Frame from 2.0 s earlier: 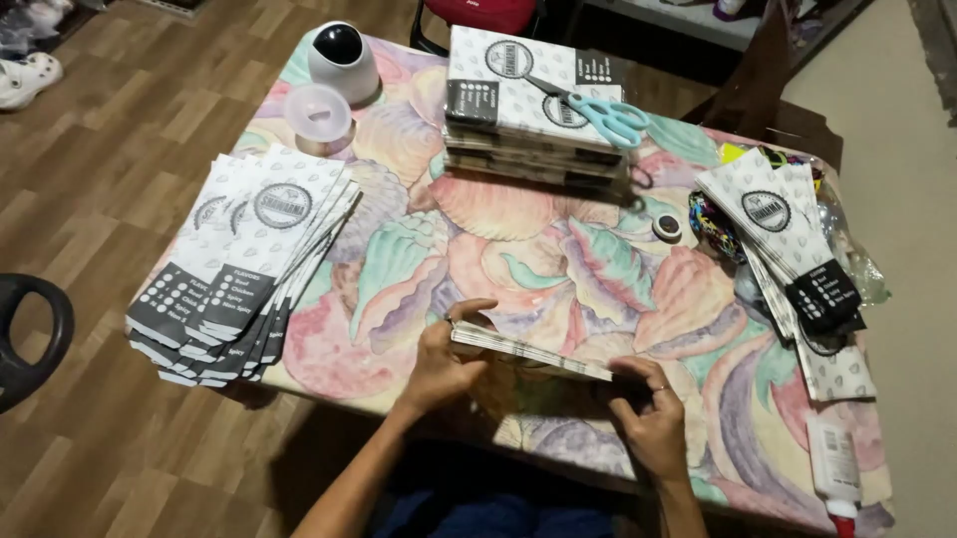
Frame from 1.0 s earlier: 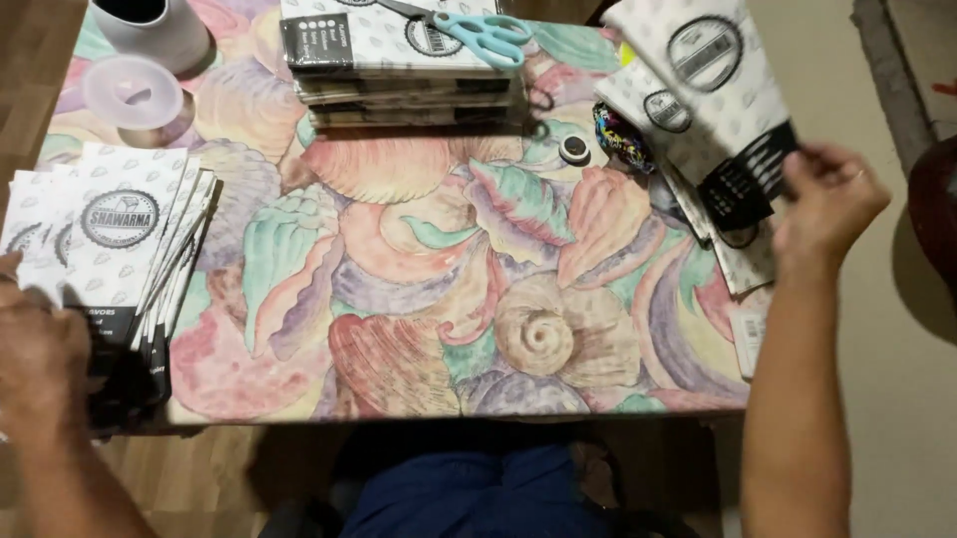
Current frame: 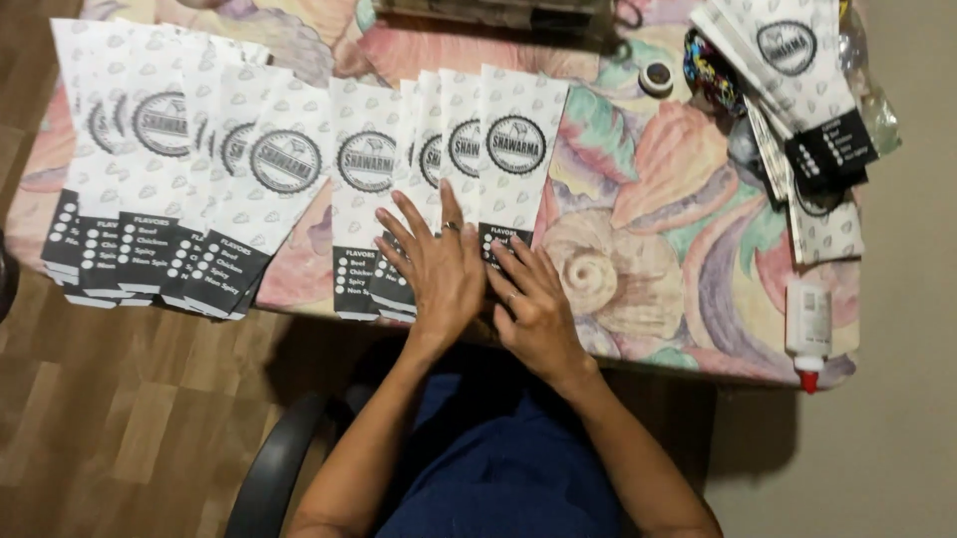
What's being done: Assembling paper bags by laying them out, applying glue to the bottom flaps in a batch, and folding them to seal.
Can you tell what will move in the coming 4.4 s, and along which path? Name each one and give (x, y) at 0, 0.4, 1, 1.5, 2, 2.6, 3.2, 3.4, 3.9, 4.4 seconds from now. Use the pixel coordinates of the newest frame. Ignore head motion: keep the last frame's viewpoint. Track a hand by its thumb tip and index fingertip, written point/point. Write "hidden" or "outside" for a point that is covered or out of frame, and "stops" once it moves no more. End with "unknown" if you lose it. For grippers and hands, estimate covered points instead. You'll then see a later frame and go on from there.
shawarma paper bag: (514, 161) (584, 205) (586, 222) (585, 223) (586, 222) (648, 234) (712, 243) stops
shawarma paper bag: hidden (465, 167) (474, 168) (474, 168) (474, 168) (503, 185) (588, 219) stops
left hand: (469, 228)/(444, 185) (512, 272)/(499, 240) (562, 343)/(559, 336) (559, 327)/(556, 326) (549, 330)/(557, 331) (509, 299)/(525, 268) (563, 343)/(570, 327) (570, 346)/(568, 333) (569, 331)/(569, 325) (553, 335)/(569, 324)
right hand: (489, 298)/(480, 266) (571, 320)/(574, 308) (566, 347)/(572, 339) (572, 334)/(580, 334) (579, 335)/(580, 324) (635, 339)/(634, 313) (588, 342)/(596, 332) (573, 346)/(585, 334) (580, 332)/(590, 332) (594, 335)/(597, 325)

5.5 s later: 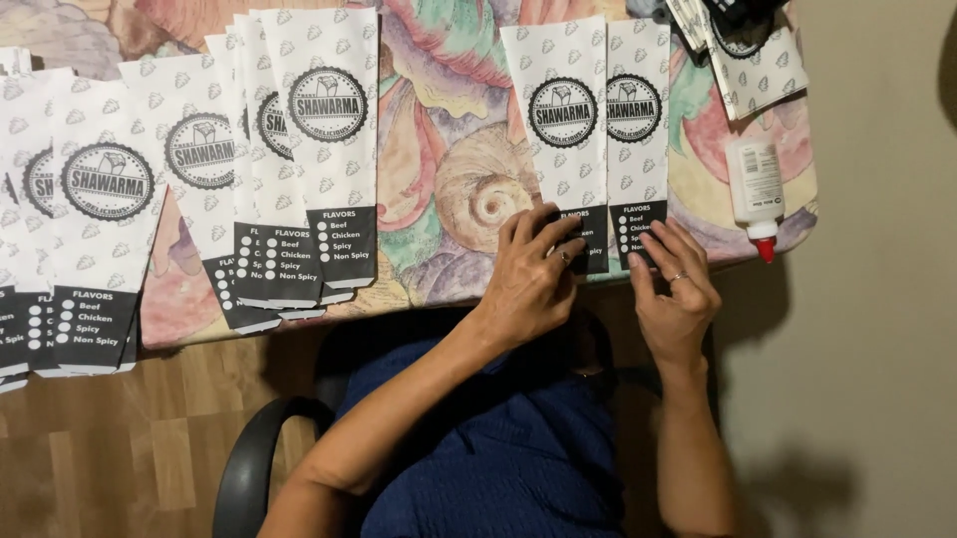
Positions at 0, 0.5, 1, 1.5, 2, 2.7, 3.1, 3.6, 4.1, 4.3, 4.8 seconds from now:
small bunch of shawarma bags: (272, 172) (272, 172) (272, 172) (276, 176) (259, 178) stops
shawarma paper bag: (332, 138) (332, 138) (420, 148) (414, 175) (460, 153) (439, 159) (440, 158) (441, 157) (487, 153) (497, 151) (485, 155)
left hand: (566, 278)/(582, 247) (452, 239)/(456, 225) (462, 269)/(483, 215) (375, 184)/(348, 150) (368, 202)/(368, 198) (471, 298)/(467, 291) (466, 287)/(464, 279) (462, 292)/(466, 274) (503, 287)/(511, 261) (505, 287)/(515, 262) (322, 269)/(292, 206)
right hand: (631, 252)/(642, 234) (629, 260)/(635, 245) (492, 283)/(494, 264) (469, 299)/(451, 283) (457, 309)/(467, 264) (473, 300)/(475, 289) (475, 288)/(480, 280) (489, 284)/(479, 277) (563, 274)/(568, 248) (564, 270)/(571, 246) (552, 271)/(557, 255)

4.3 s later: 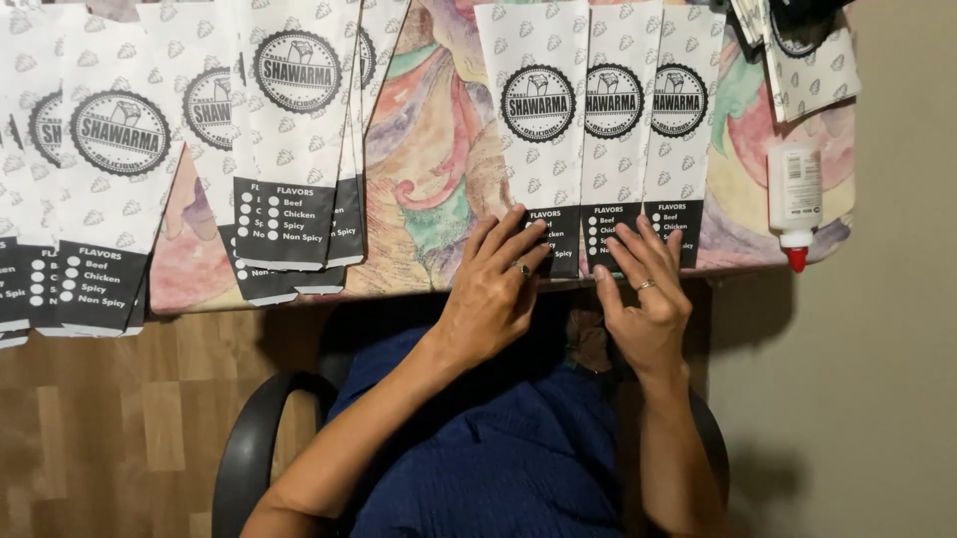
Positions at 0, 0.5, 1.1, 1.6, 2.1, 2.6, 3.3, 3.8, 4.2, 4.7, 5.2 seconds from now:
small bunch of shawarma bags: (287, 142) (279, 140) (275, 146) (275, 146) (275, 146) (275, 146) (275, 146) (271, 145) (268, 140) (262, 139) (31, 168)
shawarma paper bag: (298, 105) (294, 106) (444, 138) (445, 140) (448, 139) (450, 137) (476, 136) stops
left hand: (534, 277)/(548, 251) (342, 243)/(319, 174) (449, 240)/(449, 207) (444, 287)/(442, 283) (446, 276)/(444, 273) (447, 278)/(459, 262) (480, 281)/(493, 261) (377, 214)/(343, 180) (339, 215)/(242, 166) (274, 198)/(194, 136) (26, 200)/outside
right hand: (596, 264)/(607, 239) (585, 263)/(593, 248) (454, 294)/(454, 263) (455, 295)/(459, 279) (461, 281)/(469, 276) (523, 273)/(503, 262) (533, 267)/(543, 242) (480, 272)/(479, 252) (379, 275)/(372, 254) (339, 261)/(325, 216) (323, 271)/(305, 237)

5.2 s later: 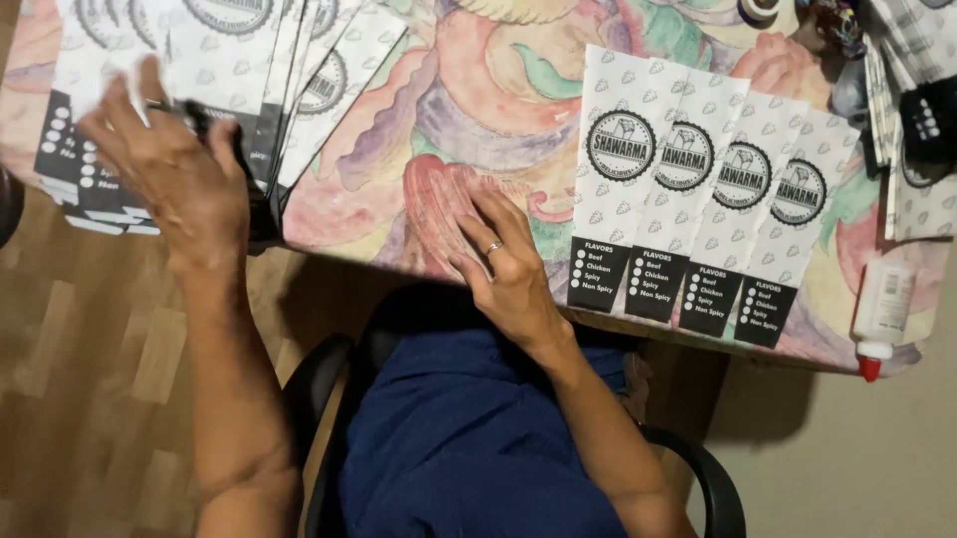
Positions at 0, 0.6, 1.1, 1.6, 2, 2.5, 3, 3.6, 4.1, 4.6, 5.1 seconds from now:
small bunch of shawarma bags: (247, 82) (262, 102) (262, 102) (262, 102) hidden hidden hidden hidden hidden hidden hidden
shawarma paper bag: hidden (481, 129) (511, 133) (534, 143) (536, 141) (538, 142) (538, 143) (538, 144) (538, 143) (550, 149) (563, 155)
shawarma paper bag: hidden (544, 121) (570, 103) (462, 118) stops
left hand: (215, 107)/(142, 54) (503, 226)/(504, 184) (453, 208)/(465, 174) (469, 234)/(454, 202) (507, 283)/(508, 270) (510, 272)/(506, 270) (511, 281)/(506, 272) (508, 271)/(503, 268) (498, 275)/(507, 266) (517, 275)/(533, 259) (534, 285)/(550, 264)
right hand: (457, 250)/(459, 215) (517, 264)/(522, 238) (485, 285)/(507, 247) (494, 289)/(524, 254) (511, 292)/(521, 279) (522, 279)/(532, 277) (527, 285)/(528, 283) (528, 276)/(533, 271) (533, 280)/(531, 269) (596, 294)/(603, 275) (584, 291)/(600, 271)

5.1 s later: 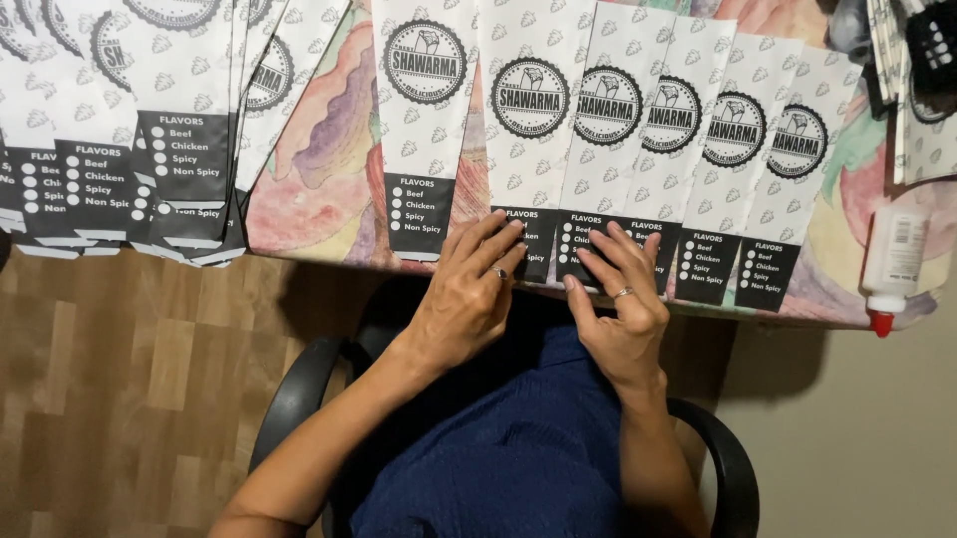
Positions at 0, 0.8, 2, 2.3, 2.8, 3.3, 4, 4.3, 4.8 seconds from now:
shawarma paper bag: (423, 94) (451, 113) stops
shawarma paper bag: hidden hidden hidden hidden (317, 69) (346, 82) (388, 92) (381, 96) (380, 100)
left hand: (511, 271)/(525, 248) (461, 262)/(466, 233) (438, 254)/(440, 248) (373, 253)/(394, 231) (332, 217)/(331, 181) (365, 217)/(373, 194) (381, 267)/(372, 243) (376, 264)/(376, 250) (372, 253)/(369, 249)
right hand: (564, 273)/(578, 250) (508, 272)/(514, 254) (461, 259)/(466, 258) (465, 262)/(463, 257) (461, 264)/(459, 259) (464, 263)/(461, 253) (447, 267)/(440, 260) (386, 267)/(394, 251) (388, 255)/(399, 254)

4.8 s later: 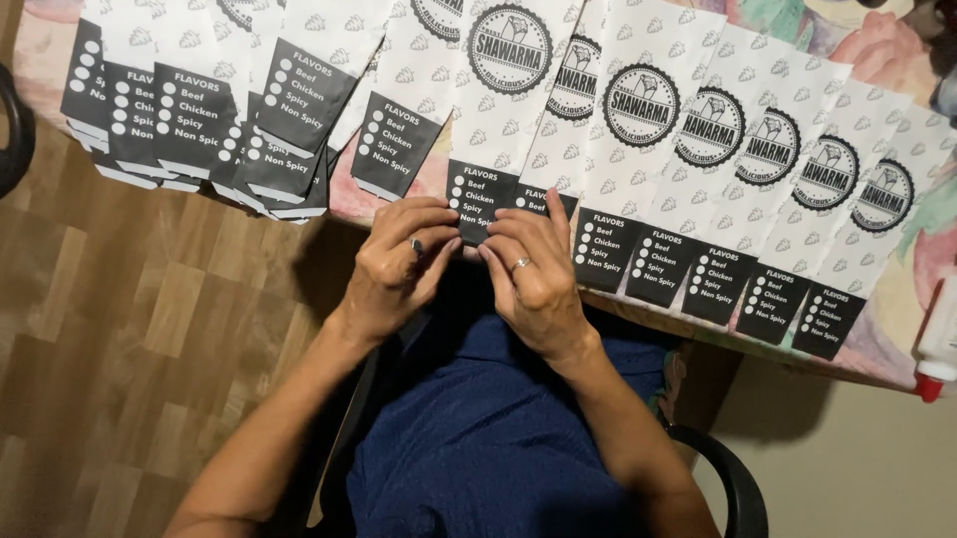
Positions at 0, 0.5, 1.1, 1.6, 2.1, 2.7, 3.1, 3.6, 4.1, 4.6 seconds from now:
large pile of shawarma bags: (215, 90) (215, 90) (215, 90) (215, 90) (215, 90) (215, 82) (180, 72) (133, 65) (131, 79) (131, 79)
shawarma paper bag: hidden hidden hidden hidden hidden hidden hidden outside (346, 24) (343, 30)
left hand: (463, 237)/(460, 232) (417, 220)/(438, 219) (411, 230)/(421, 201) (396, 232)/(395, 213) (389, 212)/(388, 208) (357, 149)/(333, 87) (283, 103)/(267, 64) (209, 73)/(230, 40) (358, 172)/(356, 132) (312, 208)/(307, 186)
right hand: (477, 242)/(486, 242) (482, 244)/(484, 240) (480, 246)/(482, 234) (405, 242)/(417, 227) (407, 222)/(417, 220) (423, 222)/(417, 221) (420, 227)/(414, 221) (438, 225)/(409, 210) (422, 223)/(412, 212) (313, 213)/(327, 186)

